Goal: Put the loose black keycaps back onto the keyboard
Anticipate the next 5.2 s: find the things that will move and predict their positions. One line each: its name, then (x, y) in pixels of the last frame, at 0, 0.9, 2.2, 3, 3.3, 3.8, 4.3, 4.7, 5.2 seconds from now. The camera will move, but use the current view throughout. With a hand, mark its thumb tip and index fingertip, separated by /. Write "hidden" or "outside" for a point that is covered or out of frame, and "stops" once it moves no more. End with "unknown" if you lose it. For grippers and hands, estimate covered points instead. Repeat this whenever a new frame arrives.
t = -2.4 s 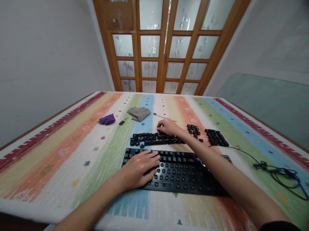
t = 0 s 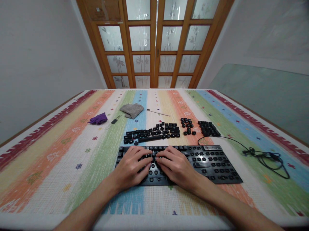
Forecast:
left hand: (150, 163)/(155, 162) (150, 163)/(154, 162) (150, 164)/(155, 162) (152, 171)/(162, 158) (154, 173)/(163, 161) (143, 162)/(149, 145) (147, 168)/(153, 163) (148, 168)/(155, 163) (147, 163)/(150, 164)
right hand: (160, 162)/(155, 163) (160, 161)/(156, 162) (158, 164)/(155, 164) (172, 138)/(169, 139) (170, 128)/(167, 129) (159, 122)/(159, 124) (156, 121)/(157, 123) (157, 122)/(156, 125) (156, 121)/(153, 121)

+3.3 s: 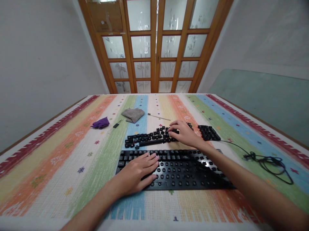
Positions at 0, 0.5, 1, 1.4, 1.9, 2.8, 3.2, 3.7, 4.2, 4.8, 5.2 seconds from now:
black keycap: (158, 130) (158, 130) (158, 129) (157, 128) (157, 127) (165, 158) (168, 160) (164, 162) hidden hidden hidden
left hand: (155, 177)/(164, 165) (144, 166)/(150, 149) (148, 172)/(154, 167) (149, 172)/(156, 167) (148, 167)/(151, 168) (153, 169)/(159, 165) (154, 170)/(160, 166) (151, 170)/(157, 167) (152, 171)/(158, 167) (153, 171)/(159, 167) (153, 171)/(160, 164)
right hand: (170, 132)/(168, 134) (160, 126)/(159, 128) (157, 126)/(158, 128) (158, 126)/(157, 129) (157, 125)/(154, 125) (167, 156)/(165, 158) (168, 158)/(167, 159) (165, 162)/(164, 163) (165, 163)/(165, 166) (166, 167)/(166, 168) (165, 165)/(164, 165)

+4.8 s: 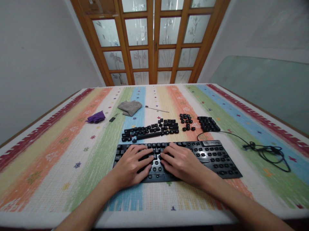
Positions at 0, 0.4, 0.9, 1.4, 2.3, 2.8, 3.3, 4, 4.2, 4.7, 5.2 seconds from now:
left hand: (150, 165)/(156, 160) (150, 165)/(157, 157) (151, 165)/(157, 159) (151, 165)/(156, 160) (155, 169)/(163, 158) (157, 172)/(162, 159) (132, 146)/(136, 143) (145, 160)/(152, 154) (156, 174)/(164, 160) (157, 178)/(163, 165) (158, 177)/(163, 165)
right hand: (163, 159)/(164, 161) (163, 157)/(161, 158) (163, 157)/(164, 162) (163, 157)/(160, 157) (170, 153)/(164, 154) (173, 147)/(169, 150) (177, 145)/(173, 148) (169, 153)/(163, 154) (167, 128)/(162, 129) (160, 120)/(159, 120) (160, 120)/(157, 120)

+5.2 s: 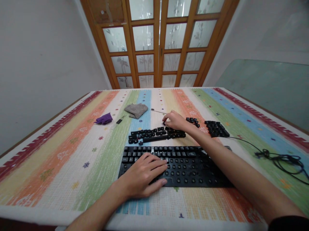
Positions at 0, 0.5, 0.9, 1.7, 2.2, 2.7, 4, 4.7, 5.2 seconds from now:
black keycap: (164, 123) (162, 122) (169, 136) (182, 151) (179, 161) (174, 160) hidden hidden hidden
left hand: (165, 181)/(170, 169) (164, 180)/(170, 169) (163, 175)/(168, 168) (166, 161)/(169, 156) (170, 164)/(166, 162) (169, 162)/(168, 159) (147, 160)/(147, 154) (131, 161)/(134, 154) (126, 161)/(134, 154)
right hand: (166, 123)/(163, 123) (164, 122)/(160, 121) (172, 138)/(166, 131) (186, 155)/(179, 146) (178, 158)/(176, 151) (176, 161)/(175, 158) (175, 162)/(171, 164) (173, 163)/(173, 165) (172, 164)/(173, 165)

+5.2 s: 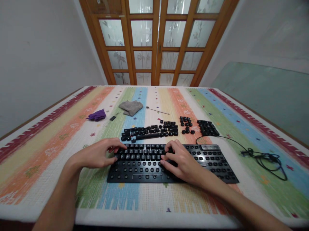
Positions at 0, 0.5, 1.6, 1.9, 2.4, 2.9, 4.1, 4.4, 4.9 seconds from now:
black keycap: (162, 121) (162, 121) (161, 121) (159, 122) (176, 144) (180, 152) (170, 157) (169, 156) hidden
left hand: (117, 157)/(126, 151) (141, 158)/(139, 154) (150, 160)/(146, 152) (150, 160)/(146, 152) (151, 158)/(152, 155) (160, 165)/(163, 162) (161, 158)/(164, 154) (164, 169)/(167, 166) (166, 172)/(167, 165)
right hand: (163, 161)/(164, 162) (163, 157)/(163, 160) (162, 121)/(160, 122) (160, 123)/(159, 121) (179, 146)/(180, 139) (183, 154)/(182, 149) (172, 160)/(168, 159) (172, 160)/(168, 160) (170, 159)/(170, 162)

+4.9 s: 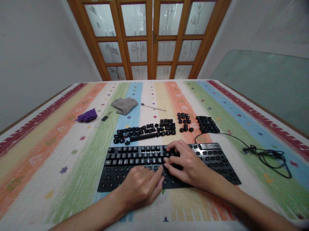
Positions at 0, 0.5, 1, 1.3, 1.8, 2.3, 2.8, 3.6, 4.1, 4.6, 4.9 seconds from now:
right hand: (167, 164)/(167, 166) (169, 166)/(165, 168) (167, 163)/(164, 163) (166, 162)/(164, 163) (166, 162)/(164, 163) (175, 153)/(173, 154) (205, 117)/(202, 118) (199, 117)/(198, 117) (201, 117)/(197, 118) stops

